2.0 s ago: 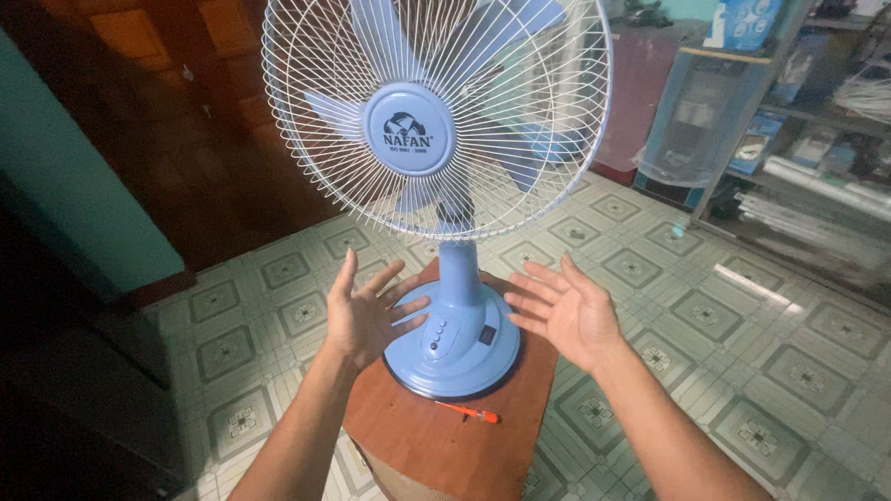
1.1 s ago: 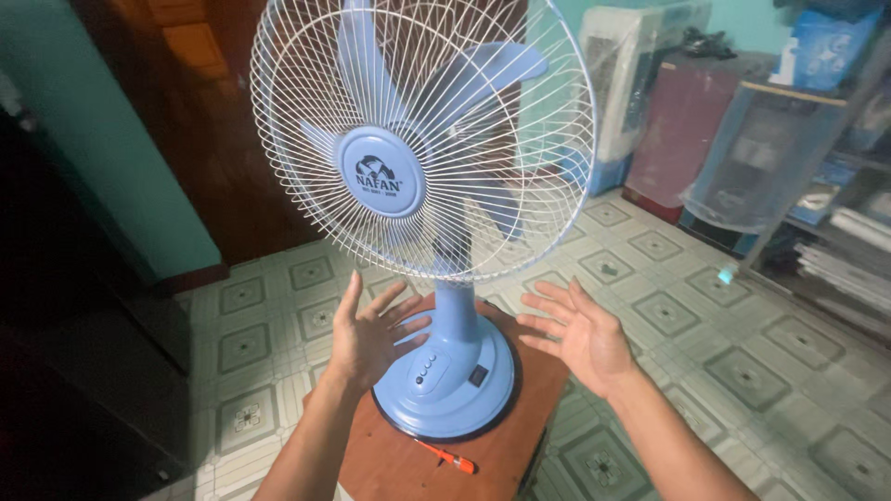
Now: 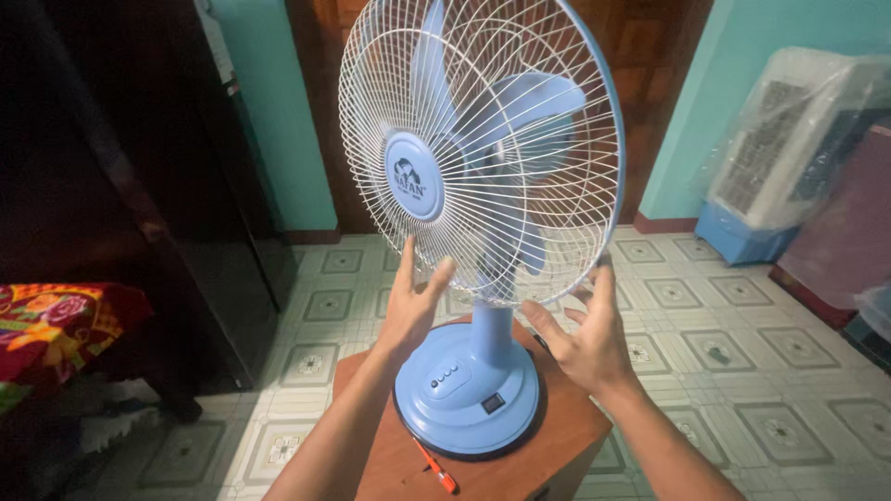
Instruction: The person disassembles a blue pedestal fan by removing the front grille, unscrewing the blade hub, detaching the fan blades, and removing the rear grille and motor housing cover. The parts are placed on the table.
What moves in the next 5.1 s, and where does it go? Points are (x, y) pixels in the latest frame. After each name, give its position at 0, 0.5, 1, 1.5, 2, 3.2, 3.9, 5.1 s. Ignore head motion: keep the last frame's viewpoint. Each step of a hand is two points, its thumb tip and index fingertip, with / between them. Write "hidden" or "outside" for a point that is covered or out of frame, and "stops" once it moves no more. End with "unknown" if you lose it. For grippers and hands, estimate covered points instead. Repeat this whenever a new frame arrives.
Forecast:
left hand: (449, 267)/(409, 238) (421, 292)/(440, 287) (447, 289)/(468, 278) (431, 282)/(456, 276) (339, 140)/(372, 147) (338, 59)/(385, 87) (353, 65)/(375, 86) (337, 109)/(366, 113)
right hand: (525, 306)/(574, 254) (498, 169)/(608, 44) (446, 145)/(494, 37) (442, 137)/(509, 28) (410, 123)/(466, 2) (381, 63)/outside (388, 42)/outside outside/(455, 30)

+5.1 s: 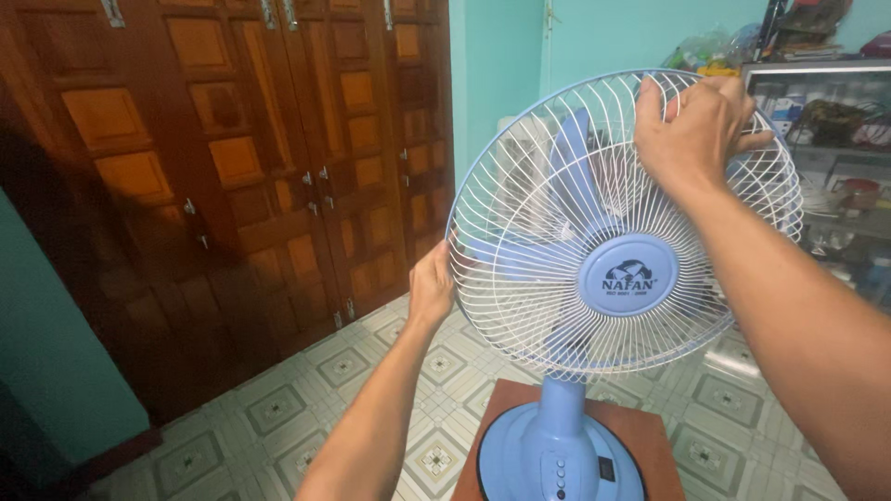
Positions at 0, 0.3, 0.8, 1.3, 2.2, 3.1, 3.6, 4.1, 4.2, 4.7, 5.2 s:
white wire front fan grille with blue logo cap: (628, 274) (628, 274) (631, 279) (635, 281) (629, 278) (633, 283) (640, 277) (625, 275) (617, 279) (619, 289) (620, 294)
left hand: (443, 241)/(454, 234) (443, 238)/(461, 246) (511, 130)/(507, 129) (487, 115)/(495, 147) (633, 72)/(601, 84) (656, 71)/(623, 81) (663, 77)/(600, 82) (647, 83)/(592, 102) (646, 83)/(592, 102) (653, 83)/(592, 106) (668, 80)/(606, 103)
right hand: (643, 96)/(666, 128) (642, 93)/(666, 127) (638, 100)/(662, 128) (645, 101)/(665, 131) (630, 104)/(649, 130) (633, 120)/(650, 144) (634, 138)/(657, 122) (756, 124)/(747, 124) (746, 129)/(729, 137) (786, 142)/(751, 164) (789, 257)/(751, 266)

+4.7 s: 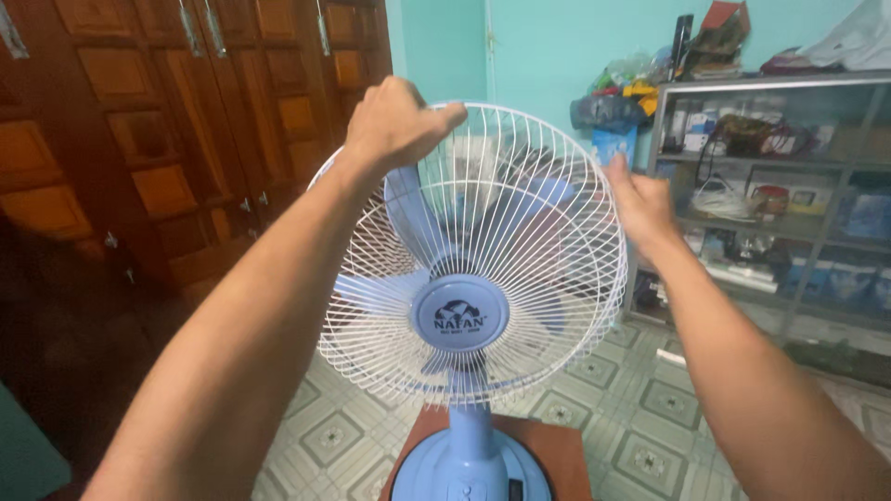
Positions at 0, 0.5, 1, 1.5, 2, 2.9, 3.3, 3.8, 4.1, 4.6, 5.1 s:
white wire front fan grille with blue logo cap: (459, 313) (464, 319) (461, 314) (479, 376) outside outside outside outside hidden hidden hidden
left hand: (456, 113)/(413, 135) (461, 111)/(418, 132) (450, 99)/(413, 118) (429, 136)/(419, 130) (426, 498)/(424, 440) outside outside unknown
right hand: (615, 162)/(597, 182) (637, 270)/(612, 279) (631, 277)/(611, 283) (667, 325)/(630, 320) (739, 473)/(729, 457) outside outside outside outside outside outside

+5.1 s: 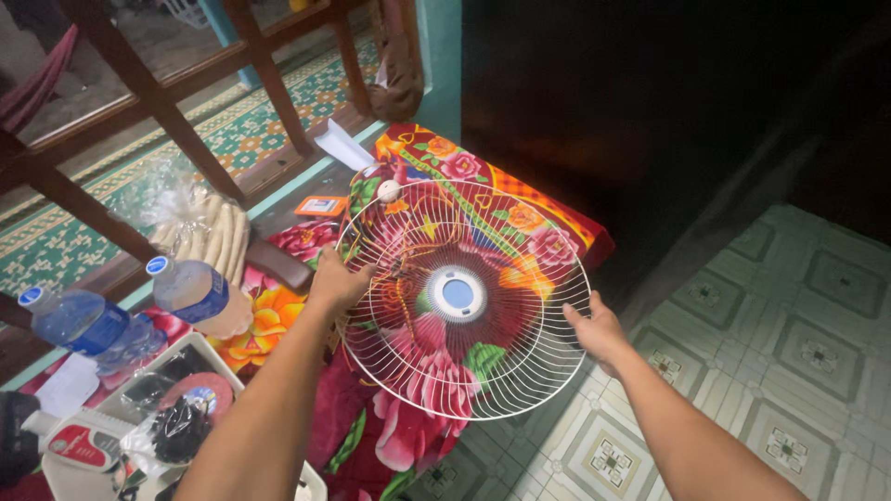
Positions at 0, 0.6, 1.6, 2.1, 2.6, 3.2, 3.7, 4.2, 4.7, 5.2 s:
white wire front fan grille with blue logo cap: (457, 294) (520, 335) hidden hidden hidden hidden hidden hidden hidden hidden
left hand: (375, 266)/(327, 244) (703, 398)/(705, 313) unknown
right hand: (565, 308)/(584, 294) outside unknown

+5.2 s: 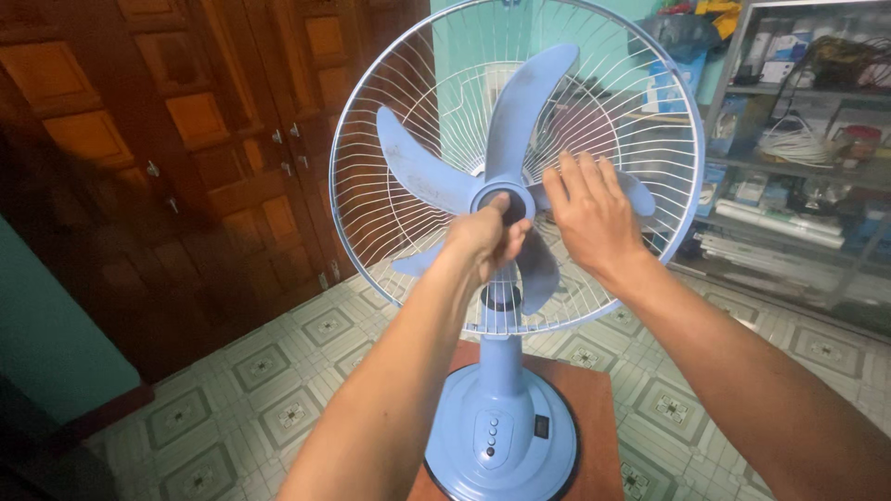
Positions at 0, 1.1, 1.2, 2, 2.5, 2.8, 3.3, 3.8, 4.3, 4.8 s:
left hand: (505, 194)/(518, 208) (516, 200)/(513, 223) (515, 218)/(500, 227) (517, 231)/(519, 214) (522, 238)/(527, 225) (515, 234)/(501, 214) (492, 198)/(469, 173) (501, 297)/(465, 289) (486, 226)/(498, 179) (476, 214)/(498, 176)
right hand: (562, 201)/(553, 167) (562, 199)/(553, 168) (562, 199)/(554, 168) (567, 204)/(557, 170) (569, 208)/(558, 173) (568, 207)/(559, 174) (533, 239)/(531, 193) (493, 223)/(518, 214) (494, 234)/(510, 215) (494, 220)/(524, 218)

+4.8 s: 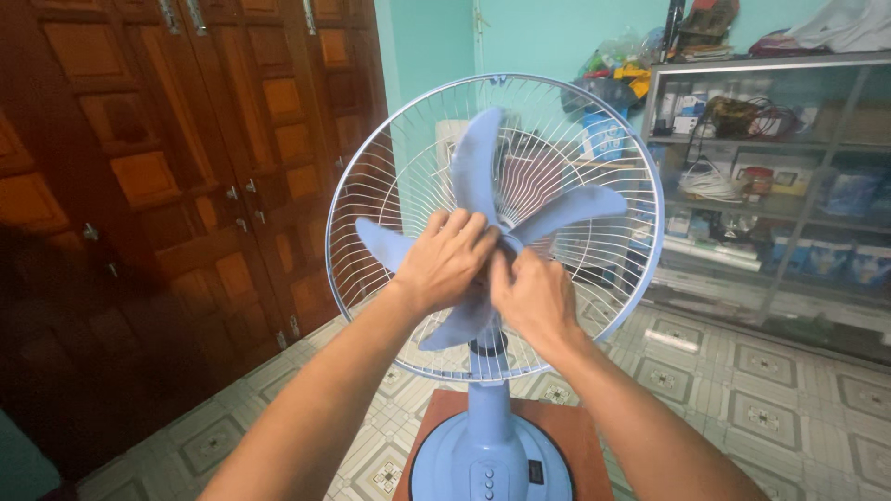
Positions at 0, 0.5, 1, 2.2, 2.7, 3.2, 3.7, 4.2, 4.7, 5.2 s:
left hand: (475, 262)/(494, 227) (478, 285)/(486, 229) (475, 286)/(486, 231) (479, 282)/(483, 235) (477, 285)/(484, 233) (478, 280)/(482, 232) (481, 284)/(483, 232) (476, 269)/(483, 229) (483, 288)/(482, 244) (487, 291)/(482, 235)
right hand: (491, 267)/(517, 263) (488, 278)/(507, 258) (485, 284)/(498, 258) (491, 267)/(515, 264) (486, 273)/(517, 275) (487, 261)/(509, 273) (487, 281)/(522, 268) (484, 268)/(517, 272) (487, 280)/(505, 255) (520, 256)/(504, 287)

